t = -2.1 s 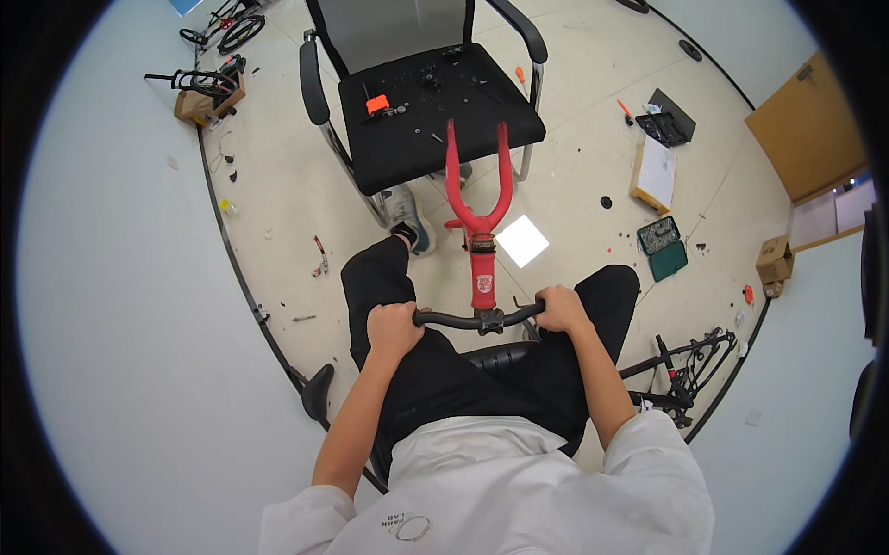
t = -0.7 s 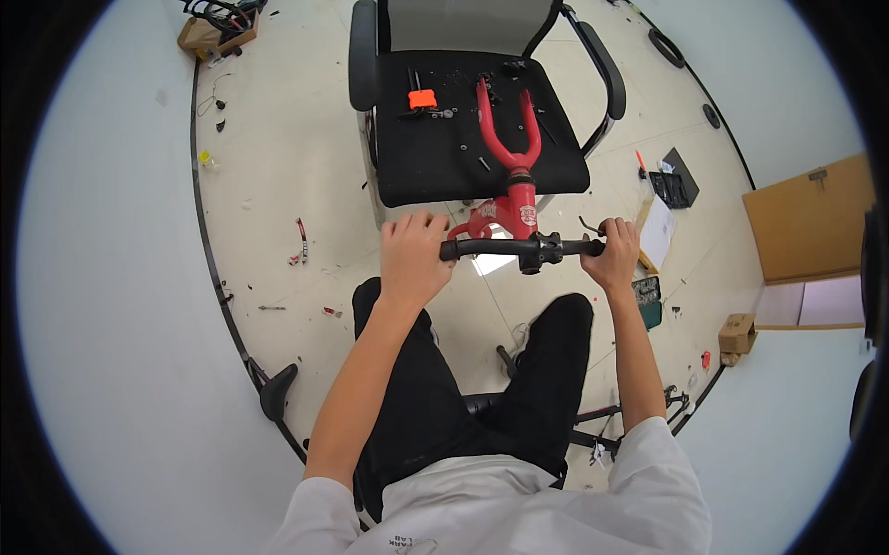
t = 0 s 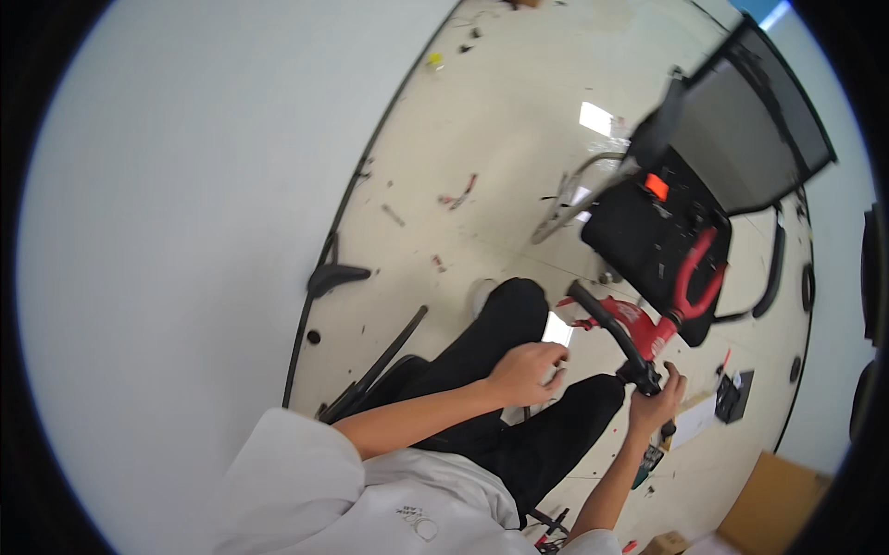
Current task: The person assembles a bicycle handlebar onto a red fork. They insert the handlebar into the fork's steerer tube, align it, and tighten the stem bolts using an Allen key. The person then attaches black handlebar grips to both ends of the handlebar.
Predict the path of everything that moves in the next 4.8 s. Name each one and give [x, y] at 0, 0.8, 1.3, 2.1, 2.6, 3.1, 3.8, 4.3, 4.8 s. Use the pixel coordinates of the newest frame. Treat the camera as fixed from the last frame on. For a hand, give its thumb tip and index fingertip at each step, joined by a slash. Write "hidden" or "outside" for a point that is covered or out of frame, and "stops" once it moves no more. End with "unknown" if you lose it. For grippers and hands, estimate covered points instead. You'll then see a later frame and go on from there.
red bike frame with fork and black handlebar: [650, 337] [674, 334] [681, 347] [672, 321] [699, 339] [723, 402] [753, 428] [740, 438] [732, 448]
black bicycle saddle with seatpost: [333, 277] [333, 277] [344, 280] [383, 255] [441, 277] [438, 372] [474, 432] [495, 447] [520, 441]
black Allen key: hidden hidden hidden [687, 353] [718, 374] [747, 412] [795, 498] [787, 505] [775, 518]
left hand: [558, 368]/[560, 356] [425, 252]/[419, 252] [331, 294]/[330, 271] [388, 262]/[368, 246] [434, 287]/[436, 248] [387, 334]/[443, 304] [441, 403]/[492, 390] [471, 427]/[512, 418] [505, 431]/[530, 382]
right hand: [646, 380]/[665, 365] [674, 375]/[680, 367] [676, 394]/[682, 380] [654, 354]/[657, 352] [677, 368]/[680, 376] [715, 436]/[714, 454] [765, 471]/[760, 475] [750, 483]/[745, 490] [740, 497]/[735, 503]

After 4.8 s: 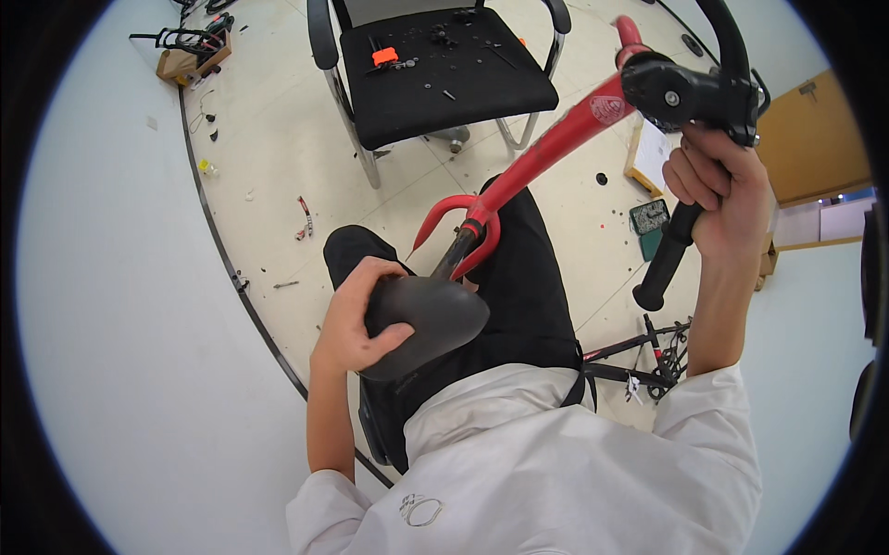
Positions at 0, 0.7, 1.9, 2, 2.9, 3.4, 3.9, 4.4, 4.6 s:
red bike frame with fork and black handlebar: [611, 104] [647, 135] [526, 145] [517, 151] [500, 191] [494, 192] [489, 210] [492, 230] [490, 230]
black bicycle saddle with seatpost: [422, 323] [420, 201] [384, 198] [385, 206] [391, 237] [382, 236] [367, 247] [394, 238] [387, 237]
black Allen key: [765, 94] [765, 147] [603, 123] [589, 127] [548, 183] [544, 188] [543, 211] [539, 221] [539, 221]
left hand: [414, 329]/[399, 274] [440, 245]/[408, 152] [418, 225]/[395, 174] [418, 233]/[399, 187] [416, 259]/[404, 219] [408, 256]/[401, 216] [395, 267]/[394, 226] [419, 259]/[415, 220] [413, 252]/[402, 217]
right hand: [697, 128]/[698, 137] [712, 159]/[711, 161] [556, 146]/[570, 152] [543, 159]/[558, 162] [518, 205]/[526, 207] [512, 209]/[520, 211] [509, 231]/[515, 233] [511, 239]/[518, 240] [511, 240]/[516, 240]

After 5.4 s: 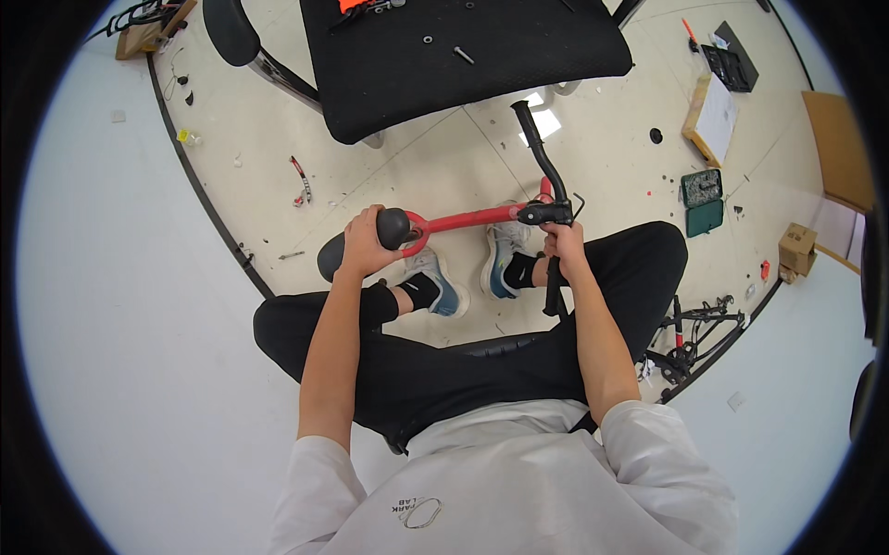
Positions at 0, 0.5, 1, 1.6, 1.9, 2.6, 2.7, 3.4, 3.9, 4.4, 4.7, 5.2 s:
red bike frame with fork and black handlebar: [517, 212] [518, 212] [519, 212] [524, 213] [522, 214] [534, 202] [533, 199] [541, 206] [532, 210] stops
black bicycle saddle with seatpost: [365, 243] [372, 239] [387, 250] [397, 250] [407, 256] [405, 235] [400, 225] [399, 223] [412, 218] [406, 218] [409, 220] [404, 227]
black Allen key: [581, 205] [582, 205] [583, 206] [581, 207] [584, 207] [593, 199] [593, 196] [599, 210] [595, 213] stops
left hand: [399, 250]/[383, 210] [412, 235]/[378, 203] [387, 204]/[340, 227] [368, 222]/[348, 220] [368, 226]/[363, 228] [415, 282]/[434, 270] [412, 270]/[438, 260] [423, 192]/[441, 228] [424, 213]/[435, 243] [441, 237]/[422, 226] [437, 229]/[408, 184] [425, 246]/[438, 208]
right hand: [544, 226]/[545, 228] [544, 226]/[546, 228] [545, 226]/[552, 230] [548, 227]/[557, 232] [550, 225]/[558, 230] [555, 212]/[560, 217] [553, 208]/[558, 214] [563, 221]/[561, 225] [557, 226]/[559, 233] [553, 227]/[557, 233] [552, 229]/[559, 236] [552, 236]/[562, 241]

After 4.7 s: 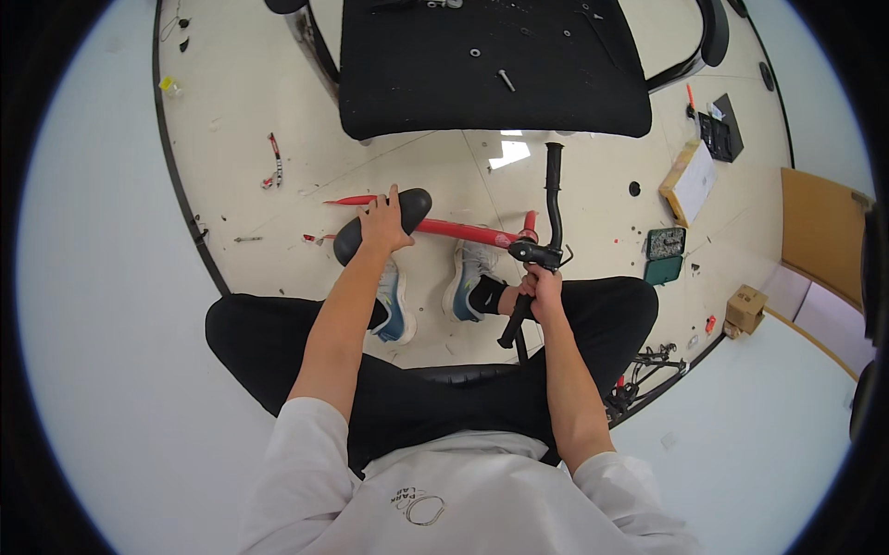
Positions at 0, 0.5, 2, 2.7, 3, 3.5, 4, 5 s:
red bike frame with fork and black handlebar: [510, 241] [506, 244] [502, 239] [521, 276] [540, 281] [391, 379] [417, 385] [321, 358]
black bicycle saddle with seatpost: [382, 226] [375, 233] [370, 246] [378, 320] [452, 381] hidden hidden [428, 384]
black Allen key: [569, 257] [566, 257] [541, 242] [530, 309] [564, 317] [521, 388] [470, 458] [479, 296]
left hand: [409, 241]/[390, 189] [392, 256]/[415, 220] [359, 237]/[333, 223] [491, 257]/[497, 237] [522, 254]/[524, 245] [483, 316]/[476, 303] [465, 314]/[464, 310] [399, 307]/[384, 299]
right hand: [526, 263]/[532, 271] [525, 269]/[534, 276] [507, 268]/[508, 265] [482, 362]/[492, 345] [519, 411]/[528, 393] [418, 492]/[429, 478] [453, 476]/[443, 457] [465, 312]/[451, 317]

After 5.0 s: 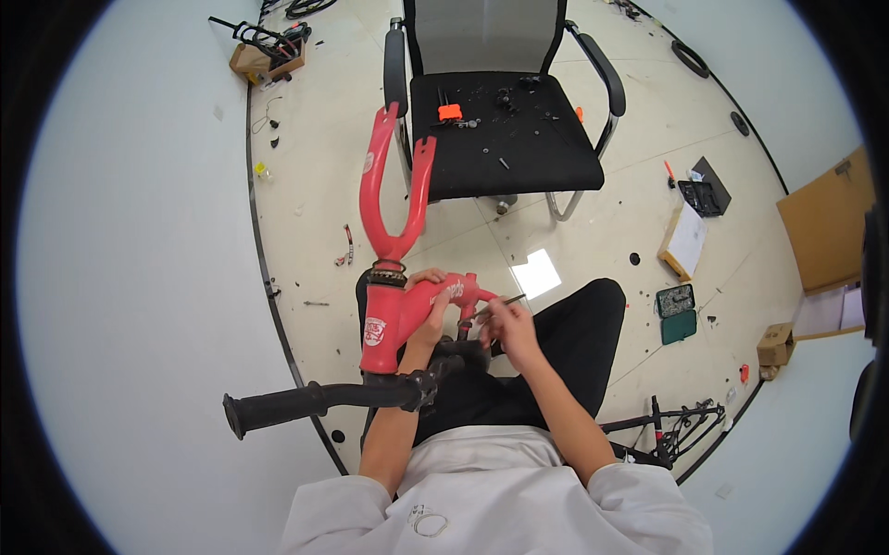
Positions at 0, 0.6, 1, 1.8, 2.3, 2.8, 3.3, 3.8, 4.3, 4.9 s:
red bike frame with fork and black handlebar: [385, 327] [397, 315] [407, 302] [399, 307] [420, 299] [413, 305] [473, 302] [490, 275] [503, 299] [489, 270]
black Allen key: [503, 302] [543, 121] stops
left hand: [446, 291]/[437, 281] [447, 289]/[439, 280] [453, 285]/[445, 277] [452, 287]/[440, 277] [461, 287]/[451, 278] [453, 284]/[443, 278] [496, 296]/[486, 281] [492, 264]/[491, 262] [506, 269]/[507, 261] [503, 255]/[491, 249]
right hand: [492, 300]/[483, 311] [500, 252]/[494, 261] [463, 374]/[459, 348] [441, 364]/[439, 327] [484, 375]/[481, 340] [482, 356]/[483, 339] [556, 339]/[576, 327] [563, 320]/[585, 311] [586, 336]/[624, 335] [559, 324]/[581, 314]

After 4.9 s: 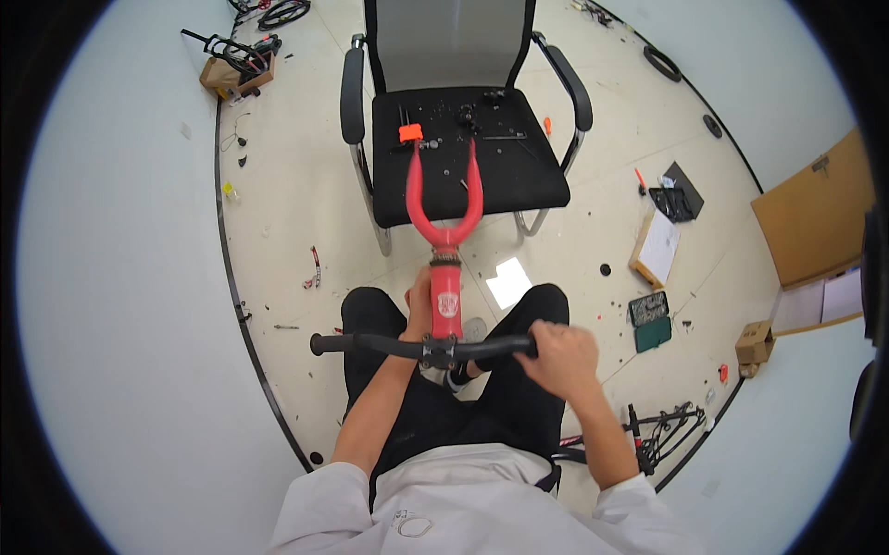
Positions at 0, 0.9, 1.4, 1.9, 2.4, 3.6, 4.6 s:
red bike frame with fork and black handlebar: [446, 300] [445, 299] [452, 248] [449, 217] [448, 234] [434, 271] [458, 282]
black bicycle saddle with seatpost: hidden [445, 360] [441, 327] [441, 315] [442, 322] [430, 343] [442, 349]
left hand: [461, 282]/[449, 276] [457, 298]/[434, 273] [391, 299]/[380, 257] [394, 249]/[381, 240] [393, 269]/[378, 268] [373, 280]/[363, 277] [391, 316]/[380, 313]
right hand: [519, 352]/[540, 342] [509, 343]/[524, 333] [512, 293]/[530, 288] [506, 260]/[523, 256] [510, 272]/[527, 271] [463, 334]/[470, 330] [517, 334]/[537, 326]

